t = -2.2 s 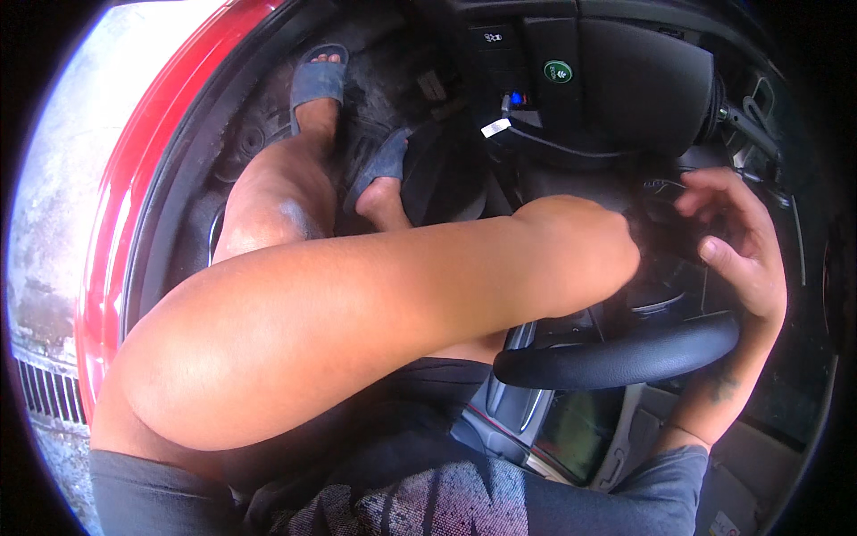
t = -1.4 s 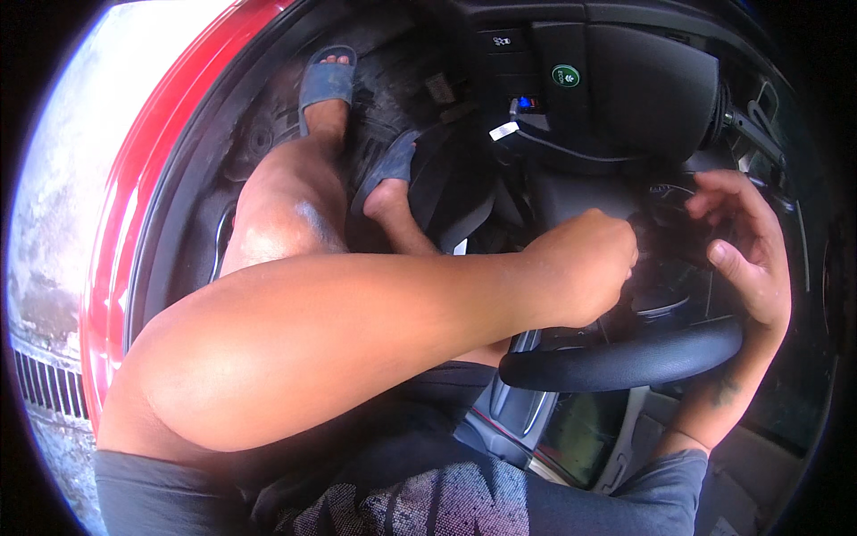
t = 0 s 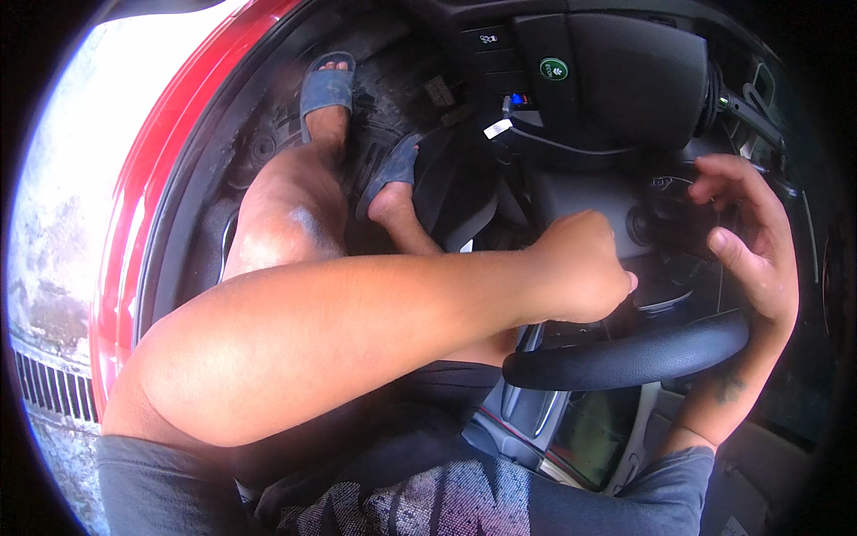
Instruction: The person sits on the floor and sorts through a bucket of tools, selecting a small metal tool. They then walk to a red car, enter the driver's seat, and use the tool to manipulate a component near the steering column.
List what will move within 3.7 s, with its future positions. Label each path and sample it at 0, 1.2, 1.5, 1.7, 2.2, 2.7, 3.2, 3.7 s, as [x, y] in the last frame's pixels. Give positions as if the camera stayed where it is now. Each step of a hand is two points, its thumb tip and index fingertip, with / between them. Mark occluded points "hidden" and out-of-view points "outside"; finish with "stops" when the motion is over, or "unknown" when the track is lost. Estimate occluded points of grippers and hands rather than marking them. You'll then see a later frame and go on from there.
left hand: [638, 292]/[606, 303] [583, 288]/[587, 280] [608, 259]/[606, 257] [603, 268]/[593, 265] [618, 259]/[587, 242] [590, 271]/[624, 265] [615, 277]/[614, 243] [604, 269]/[613, 260]
right hand: [707, 245]/[704, 165] [713, 244]/[711, 163] [725, 265]/[729, 181] [717, 274]/[726, 182] [719, 263]/[735, 169] [737, 244]/[742, 168] [738, 240]/[743, 161] unknown

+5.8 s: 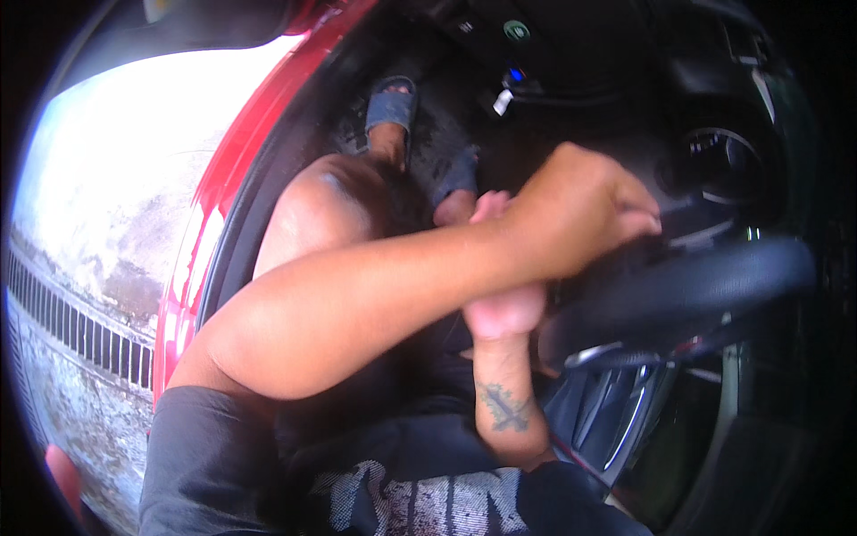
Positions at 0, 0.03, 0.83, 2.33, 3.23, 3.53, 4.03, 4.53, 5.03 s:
left hand: [651, 229]/[654, 211] [649, 230]/[653, 213] [659, 244]/[653, 222] [659, 209]/[646, 215] [652, 246]/[650, 233] [647, 246]/[637, 243] [642, 237]/[644, 223] [654, 225]/[634, 240] [622, 256]/[642, 231]
right hand: [546, 250]/[522, 214] [564, 237]/[539, 194] [497, 257]/[477, 261] [748, 232]/[763, 237] [776, 242]/[781, 209] [780, 248]/[785, 213] [768, 238]/[778, 208] [754, 223]/[764, 193] [753, 229]/[762, 206]

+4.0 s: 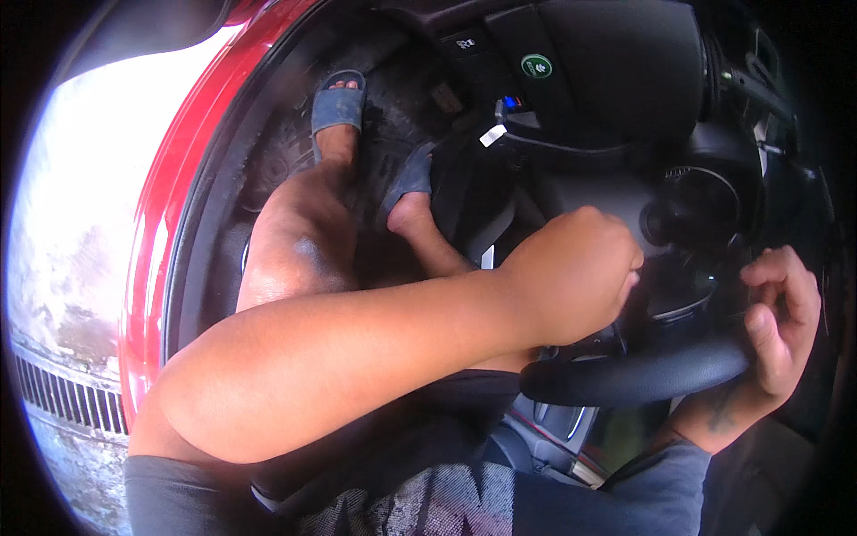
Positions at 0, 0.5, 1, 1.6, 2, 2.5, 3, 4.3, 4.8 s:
small metal hex key: [620, 336] [608, 326] [610, 326] [622, 277] [609, 323] [610, 327] [612, 329] [609, 323] [612, 316]
left hand: [622, 283]/[624, 265] [633, 269]/[609, 276] [602, 304]/[622, 277] [609, 282]/[613, 269] [615, 281]/[630, 260] [620, 280]/[623, 263] [628, 304]/[620, 273] [607, 286]/[617, 279] [632, 272]/[620, 260]

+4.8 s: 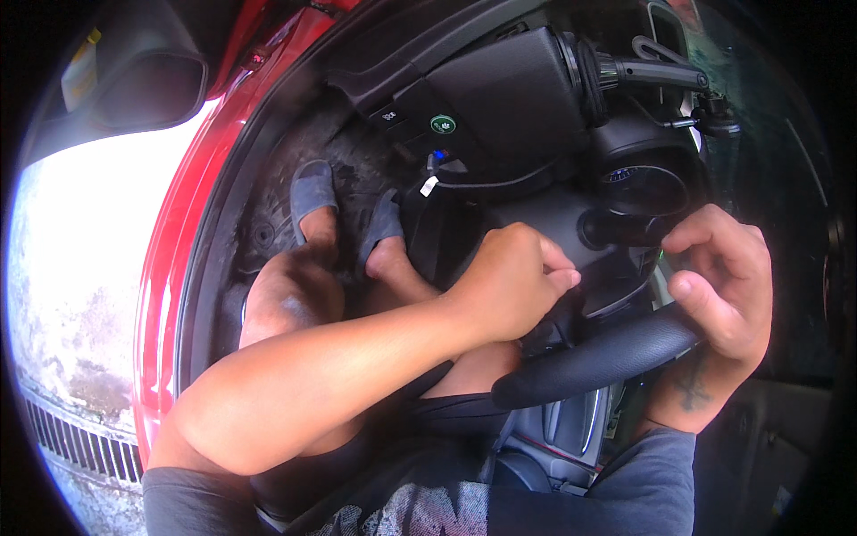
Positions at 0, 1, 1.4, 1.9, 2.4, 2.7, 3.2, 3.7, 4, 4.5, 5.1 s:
small metal hex key: [562, 322] [564, 335] [560, 333] [559, 319] [566, 338] [563, 335] [558, 330] [550, 265] [558, 325] [561, 328] [563, 335]
left hand: [573, 278]/[563, 271] [570, 297]/[562, 273] [554, 295]/[558, 286] [564, 278]/[562, 266] [552, 306]/[574, 288] [557, 306]/[570, 281] [546, 286]/[557, 271] [561, 269]/[548, 282] [571, 280]/[553, 284] [571, 296]/[564, 276] [554, 295]/[549, 280]
right hand: [669, 292]/[678, 244] [669, 289]/[679, 245] [670, 290]/[680, 244] [668, 284]/[680, 244] [671, 282]/[681, 249] [679, 268]/[678, 243] [678, 271]/[682, 244] [674, 270]/[680, 241] [672, 274]/[682, 243] stops

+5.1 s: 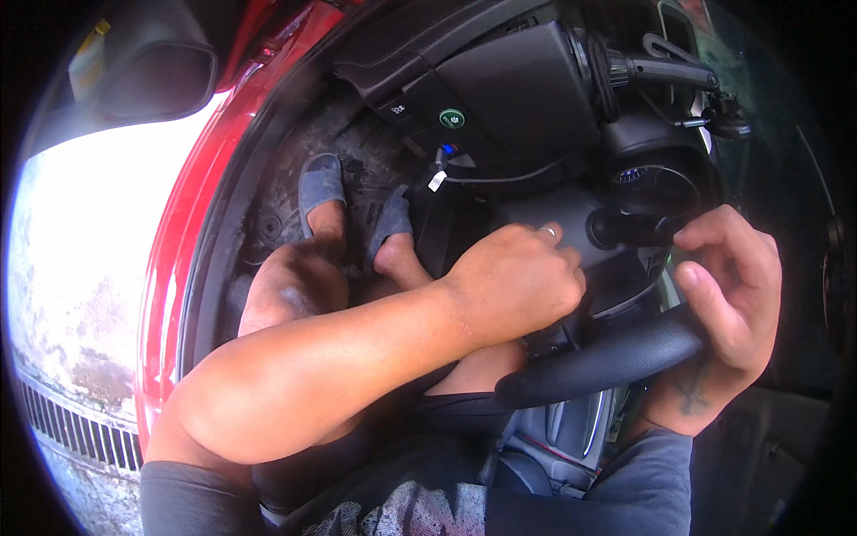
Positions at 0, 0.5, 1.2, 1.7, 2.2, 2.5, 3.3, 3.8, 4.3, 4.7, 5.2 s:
left hand: [560, 294]/[555, 279] [575, 274]/[574, 257] [586, 285]/[566, 291] [557, 292]/[550, 282] [569, 277]/[548, 296] [576, 276]/[562, 300] [581, 294]/[564, 311] [558, 286]/[552, 275] [582, 274]/[550, 302] [567, 294]/[561, 284] [561, 289]/[554, 278]
right hand: [676, 282]/[691, 244] [677, 277]/[692, 240] [676, 273]/[692, 237] [676, 285]/[695, 243] [676, 276]/[695, 236] [679, 275]/[698, 237] [680, 275]/[697, 239] [677, 274]/[695, 235] [681, 278]/[699, 237] [678, 274]/[695, 234] [776, 286]/[784, 256]

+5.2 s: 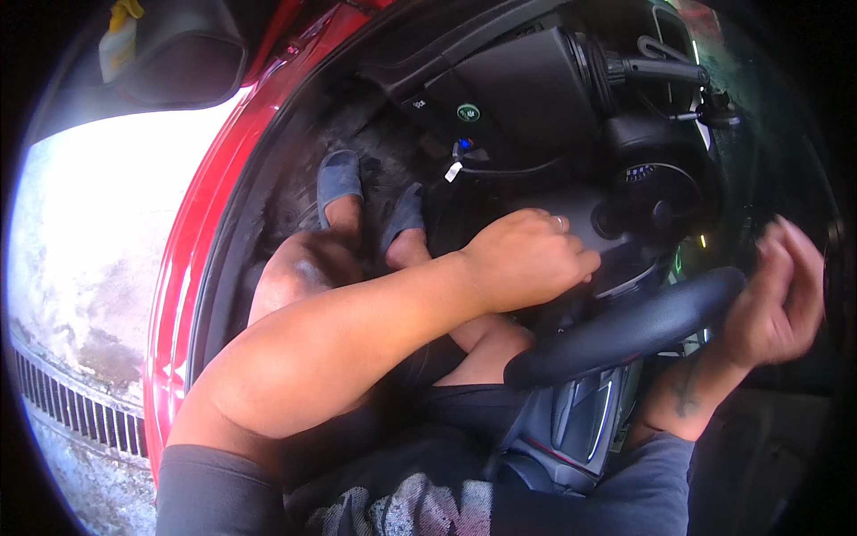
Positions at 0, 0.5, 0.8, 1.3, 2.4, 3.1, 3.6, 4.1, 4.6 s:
small metal hex key: hidden hidden hidden hidden hidden hidden [435, 367] [511, 409] [600, 419]
left hand: [572, 277]/[566, 267] [556, 272]/[569, 256] [523, 233]/[538, 216] [501, 214]/[527, 192] [484, 231]/[517, 203] [444, 184]/[452, 172] [419, 376]/[419, 375] [494, 420]/[497, 418] [593, 426]/[598, 416]
right hand: [771, 265]/[777, 237] [525, 449]/[532, 446] [473, 421]/[479, 425] [482, 418]/[485, 423] [480, 415]/[484, 418] [480, 416]/[485, 415] [486, 406]/[485, 403] [545, 396]/[541, 385] [605, 425]/[610, 416]

